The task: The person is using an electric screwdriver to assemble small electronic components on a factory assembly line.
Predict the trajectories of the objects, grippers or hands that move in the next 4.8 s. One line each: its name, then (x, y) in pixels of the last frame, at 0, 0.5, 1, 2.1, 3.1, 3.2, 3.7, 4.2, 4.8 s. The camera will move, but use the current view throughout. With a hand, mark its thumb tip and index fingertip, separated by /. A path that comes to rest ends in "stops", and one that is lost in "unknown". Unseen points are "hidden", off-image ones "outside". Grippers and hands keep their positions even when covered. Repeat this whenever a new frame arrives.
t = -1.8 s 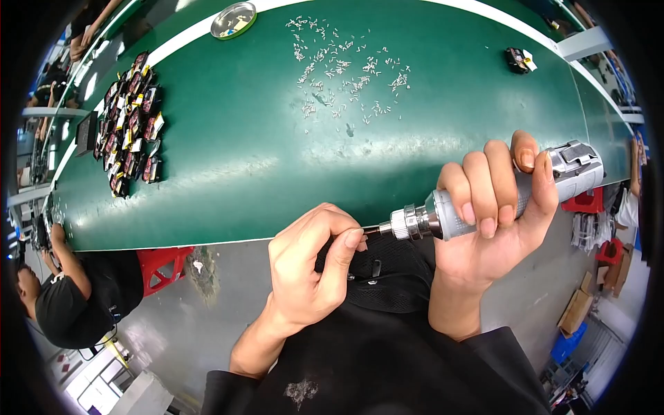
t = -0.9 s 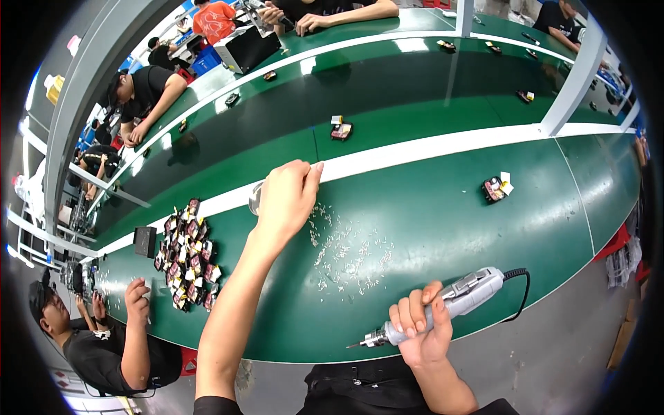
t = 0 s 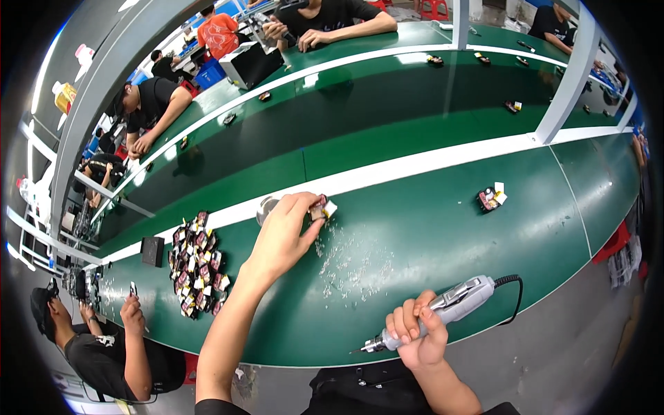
grey electric screwdriver: (432, 314) (392, 337) (375, 365) (352, 334) (342, 338) (342, 340) (345, 348) (344, 347) (350, 339)
small black and red module with battery: (320, 209) (291, 338) (325, 346) (331, 348) stops
left hand: (318, 223)/(319, 198) (295, 340)/(294, 326) (327, 356)/(325, 340) (326, 361)/(327, 343) (328, 362)/(327, 344) (334, 368)/(331, 345) (331, 361)/(327, 344) (330, 361)/(329, 342) (336, 369)/(330, 344)
right hand: (425, 309)/(421, 311) (396, 322)/(392, 329) (344, 362)/(347, 363) (365, 315)/(348, 323) (353, 321)/(339, 330) (354, 326)/(339, 334) (358, 341)/(342, 340) (360, 332)/(341, 339) (361, 317)/(345, 330)

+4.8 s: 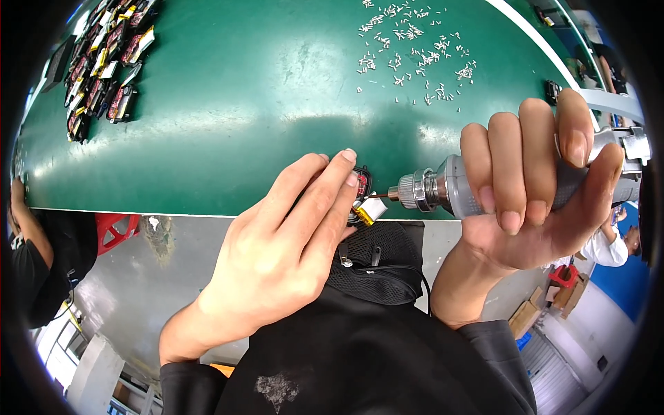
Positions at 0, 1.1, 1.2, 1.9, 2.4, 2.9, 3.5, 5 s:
grey electric screwdriver: (519, 182) (505, 171) (502, 174) (584, 192) (535, 182) (529, 179) (527, 177) (554, 246)
left hand: (335, 235)/(348, 184) (328, 226)/(350, 183) (329, 227)/(351, 183) (331, 221)/(350, 183) (107, 46)/(91, 28) outside outside (373, 229)/(381, 252)
right hand: (620, 152)/(579, 161) (607, 143)/(554, 149) (608, 146)/(548, 154) (498, 249)/(494, 199) (553, 171)/(532, 174) (532, 169)/(516, 176) (523, 165)/(514, 175) (618, 229)/(604, 238)

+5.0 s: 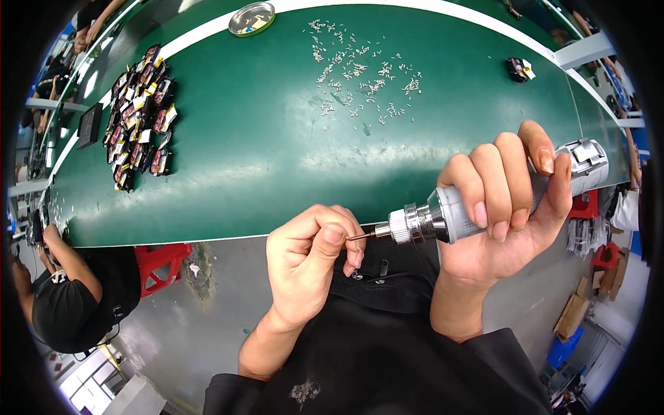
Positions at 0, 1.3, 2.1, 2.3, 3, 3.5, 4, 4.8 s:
grey electric screwdriver: (493, 201) (499, 174) (502, 159) (500, 161) (485, 170) (397, 237) (391, 235) (449, 218)
small black and red module with battery: outside outside outside outside (282, 174) (291, 182) (339, 198) (346, 200)
left hand: (333, 223)/(353, 244) (349, 201)/(363, 195) outside outside (277, 198)/(281, 166) (287, 190)/(286, 173) (318, 220)/(322, 192) (324, 231)/(323, 193)
right hand: (571, 158)/(549, 173) (551, 141)/(537, 150) (501, 146)/(495, 153) (494, 152)/(490, 158) (509, 143)/(499, 153) (379, 237)/(379, 240) (346, 235)/(351, 238) (481, 201)/(458, 212)

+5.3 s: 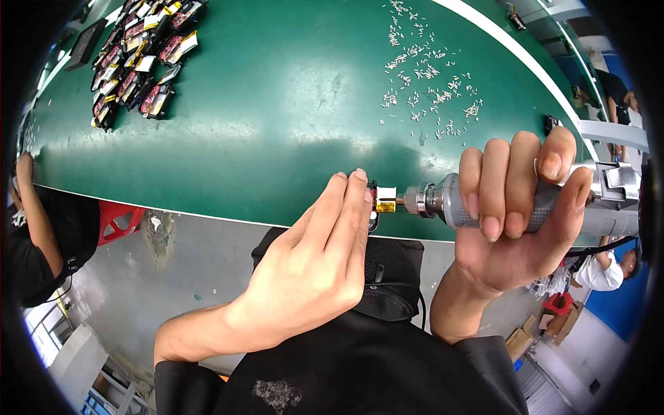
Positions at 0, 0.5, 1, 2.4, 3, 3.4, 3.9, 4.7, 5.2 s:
grey electric screwdriver: (519, 201) (507, 184) (506, 188) (542, 206) (521, 205) (522, 212) (550, 233) (560, 252) (544, 225)
small black and red module with battery: (377, 203) (376, 204) (376, 205) (126, 43) hidden hidden hidden hidden hidden
left hand: (341, 229)/(357, 195) (341, 233)/(356, 196) (340, 231)/(356, 197) (131, 56)/(124, 31) (362, 10)/(370, 2) (359, 25)/(354, 20) (385, 199)/(385, 202) (418, 233)/(419, 235) (419, 134)/(413, 118)
right hand: (598, 181)/(555, 177) (581, 153)/(536, 152) (582, 160)/(534, 156) (558, 191)/(540, 195) (519, 196)/(510, 203) (517, 202)/(507, 207) (573, 216)/(560, 223) (597, 244)/(588, 245) (566, 205)/(557, 210)

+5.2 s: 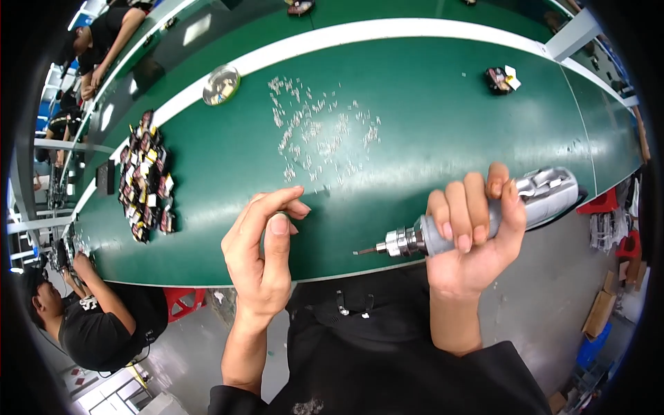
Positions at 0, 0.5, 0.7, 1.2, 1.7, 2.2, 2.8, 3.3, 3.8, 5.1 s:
grey electric screwdriver: (480, 218) (463, 206) (465, 207) (469, 206) (375, 273) (357, 278) (356, 263) (323, 231) (315, 233) (289, 250)
small black and red module with battery: (300, 6) (300, 6) outside (279, 154) (268, 242) (304, 253) (312, 261) (315, 259) (318, 259) (309, 256)
left hand: (277, 209)/(293, 188) (294, 18)/(278, 13) (291, 18)/(276, 2) (281, 177)/(280, 136) (274, 243)/(270, 229) (301, 274)/(296, 251) (301, 284)/(300, 257) stops
right hand: (509, 178)/(492, 193) (461, 194)/(453, 202) (456, 197)/(450, 204) (471, 190)/(458, 200) (368, 260)/(364, 263) (327, 277)/(328, 273) (423, 258)/(359, 239) (356, 189)/(301, 202) (324, 182)/(285, 199) (256, 291)/(286, 260)

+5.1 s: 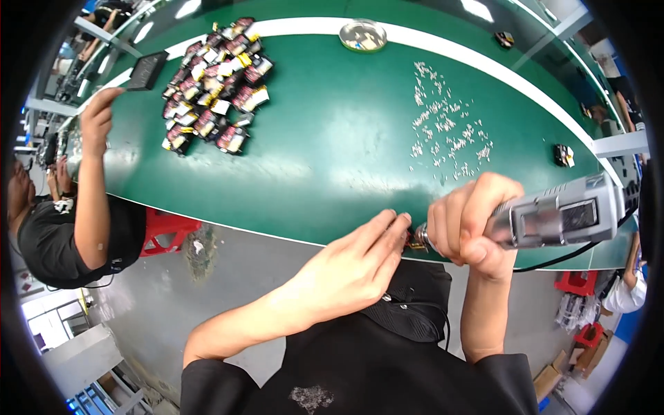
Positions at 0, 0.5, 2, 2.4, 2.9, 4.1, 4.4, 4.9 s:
grey electric screwdriver: (519, 222) (550, 232) (539, 233) (555, 230) (569, 183) (561, 198) (559, 199) (535, 228)
small black and red module with battery: (414, 238) (204, 75) hidden hidden hidden hidden hidden hidden
left hand: (382, 261)/(395, 235) (216, 107)/(212, 76) (387, 81)/(395, 77) (424, 109)/(431, 102) (465, 151)/(467, 169) (462, 180)/(460, 186) (459, 139)/(465, 147) (414, 3)/(408, 5)
right hand: (465, 254)/(472, 231) (563, 219)/(550, 226) (537, 230)/(528, 233) (566, 223)/(554, 225) (606, 175)/(597, 171) (591, 186)/(586, 183) (584, 185)/(579, 185) (544, 215)/(535, 219)

